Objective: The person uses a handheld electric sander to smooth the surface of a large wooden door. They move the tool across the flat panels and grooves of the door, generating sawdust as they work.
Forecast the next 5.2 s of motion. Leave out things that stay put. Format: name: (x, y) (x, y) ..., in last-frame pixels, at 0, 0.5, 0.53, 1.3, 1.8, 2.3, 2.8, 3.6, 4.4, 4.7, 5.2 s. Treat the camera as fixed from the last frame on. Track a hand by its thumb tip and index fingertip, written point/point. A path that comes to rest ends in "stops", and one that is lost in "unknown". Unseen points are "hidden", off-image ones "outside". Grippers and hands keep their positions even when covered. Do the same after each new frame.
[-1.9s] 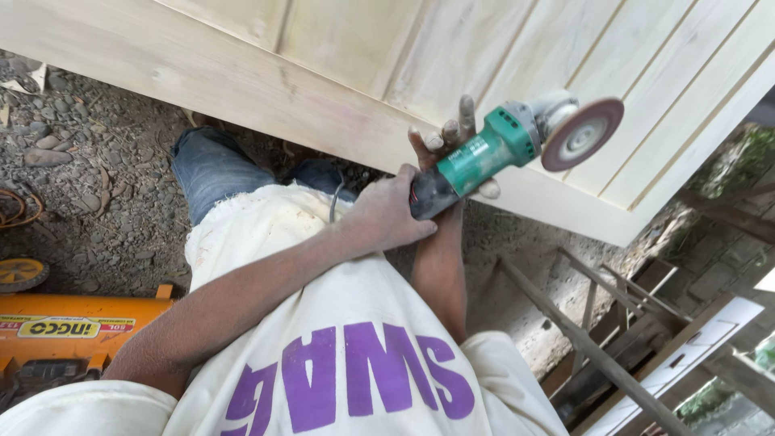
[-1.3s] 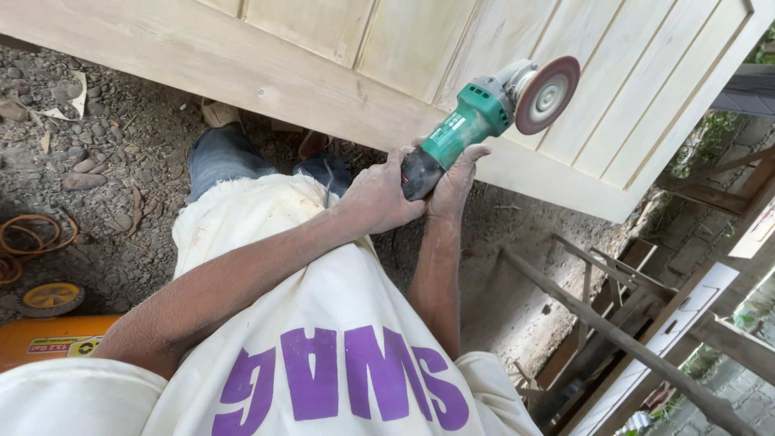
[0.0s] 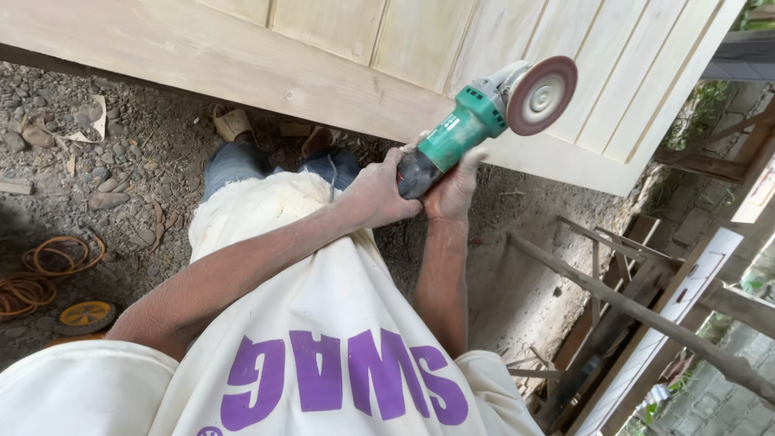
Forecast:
green electric disc sander: (480, 116) (530, 77) (533, 70) (499, 70) (316, 57) (301, 53) (269, 47) (227, 44) (272, 71) (268, 38) (261, 34)
left hand: (415, 207)/(396, 161) (453, 197)/(443, 146) (453, 192)/(442, 141) (455, 172)/(449, 175) (328, 73)/(326, 72) (311, 65)/(310, 71) (275, 51)/(279, 53) (233, 55)/(241, 57) (279, 84)/(281, 80) (275, 53)/(276, 51) (267, 47)/(273, 47)
right hand: (488, 152)/(442, 127) (473, 171)/(456, 151) (477, 171)/(458, 150) (477, 98)/(467, 65) (308, 85)/(335, 66) (298, 84)/(319, 58) (266, 76)/(293, 50) (245, 85)/(258, 47) (277, 103)/(298, 72) (276, 74)/(292, 39) (267, 73)/(286, 36)

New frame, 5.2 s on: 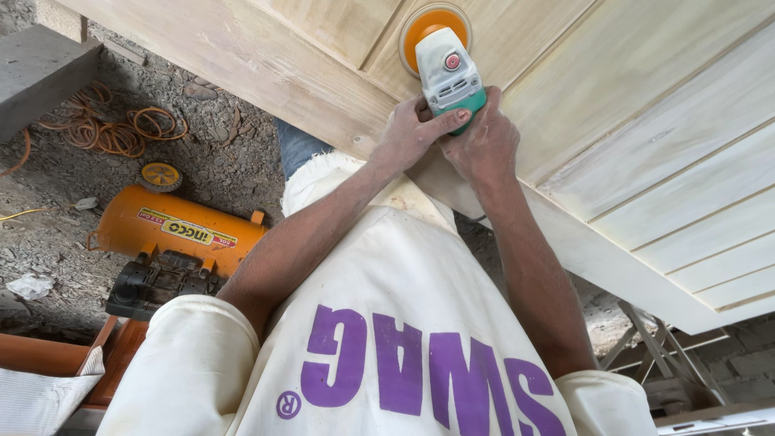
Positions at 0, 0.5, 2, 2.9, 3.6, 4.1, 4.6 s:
green electric disc sander: (454, 92) (448, 93) outside outside outside outside outside
left hand: (461, 117)/(456, 103) (459, 117)/(454, 103) outside outside outside outside outside
right hand: (439, 126)/(476, 103) (446, 128)/(476, 101) outside outside outside outside outside

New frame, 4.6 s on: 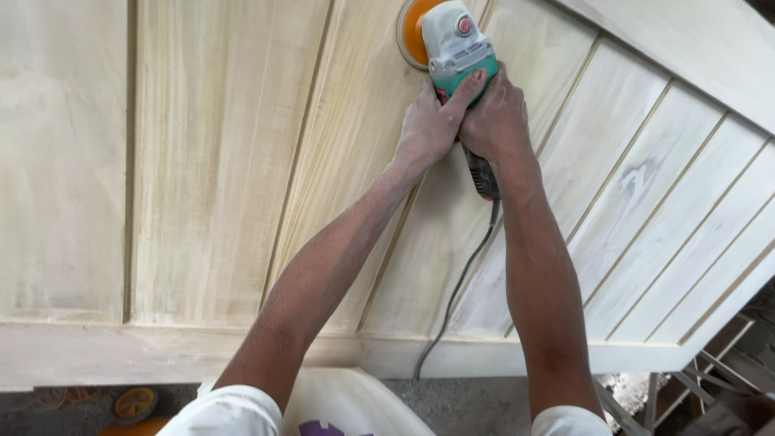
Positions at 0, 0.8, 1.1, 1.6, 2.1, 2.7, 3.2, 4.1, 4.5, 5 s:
green electric disc sander: (461, 67) (411, 16) (409, 18) (481, 53) (425, 18) (457, 40) (461, 52) (481, 61) (436, 33) (437, 101)
left hand: (476, 78)/(447, 87) (426, 14)/(413, 55) (421, 23)/(413, 54) (499, 61)/(468, 91) (437, 23)/(421, 61) (474, 48)/(451, 64) (474, 63)/(450, 90) (496, 73)/(457, 98) (447, 41)/(429, 73) (449, 111)/(427, 120)
right hand: (452, 93)/(479, 77) (402, 38)/(441, 21) (405, 46)/(439, 28) (466, 71)/(488, 63) (411, 41)/(445, 27) (449, 61)/(475, 47) (447, 69)/(477, 58) (461, 70)/(487, 61) (422, 57)/(456, 40) (430, 117)/(459, 99)

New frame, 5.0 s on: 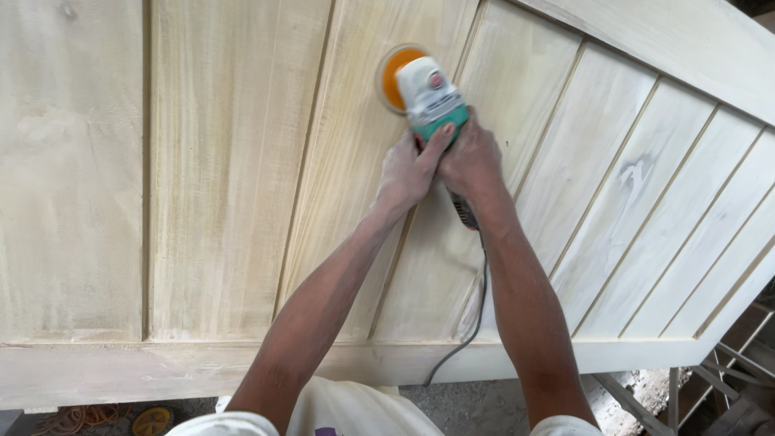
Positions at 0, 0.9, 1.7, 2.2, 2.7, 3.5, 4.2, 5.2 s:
green electric disc sander: (437, 117) (438, 82) (458, 105) (428, 121) (429, 97) (466, 72) (430, 96) (462, 74)
left hand: (449, 127)/(428, 135) (445, 94)/(436, 109) (471, 119)/(447, 141) (437, 133)/(432, 150) (438, 108)/(435, 138) (476, 72)/(466, 109) (441, 108)/(439, 139) (473, 80)/(461, 115)
right hand: (430, 132)/(459, 115) (420, 104)/(454, 85) (446, 121)/(477, 103) (425, 143)/(455, 115) (417, 119)/(454, 91) (455, 88)/(484, 66) (425, 120)/(456, 90) (449, 90)/(479, 65)

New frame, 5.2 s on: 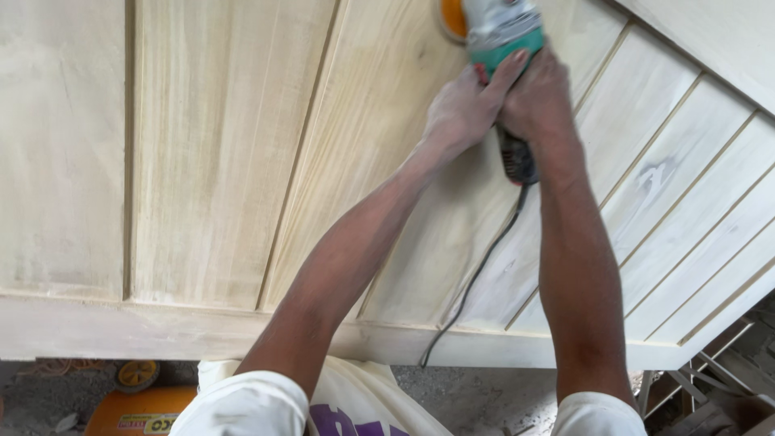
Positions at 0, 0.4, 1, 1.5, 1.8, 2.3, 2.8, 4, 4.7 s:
green electric disc sander: (505, 46) (490, 82) (411, 210) (358, 275) (357, 271) (354, 270) (354, 273) (370, 242) (380, 224)
left hand: (520, 56)/(493, 93) (503, 95)/(484, 110) (415, 237)/(419, 227) (363, 302)/(373, 281) (359, 299)/(364, 283) (355, 297)/(357, 284) (356, 300)/(356, 286) (368, 275)/(367, 250) (383, 256)/(384, 243)
right hand: (487, 63)/(524, 38) (472, 97)/(507, 77) (396, 227)/(437, 207) (348, 292)/(379, 273) (349, 287)/(378, 273) (346, 286)/(374, 272) (343, 290)/(372, 276) (364, 256)/(397, 232) (373, 240)/(404, 220)

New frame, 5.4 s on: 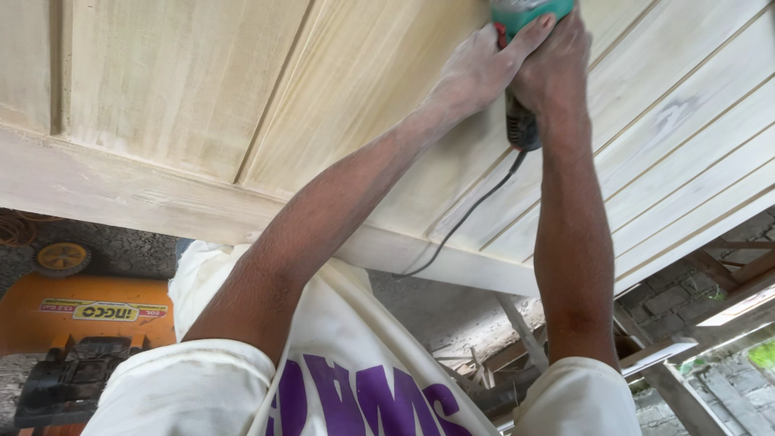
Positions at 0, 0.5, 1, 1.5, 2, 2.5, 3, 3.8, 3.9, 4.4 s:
green electric disc sander: (528, 22) (484, 101) (447, 167) (353, 219) (371, 200) (364, 210) (343, 213) (376, 183) (377, 177) (407, 132)

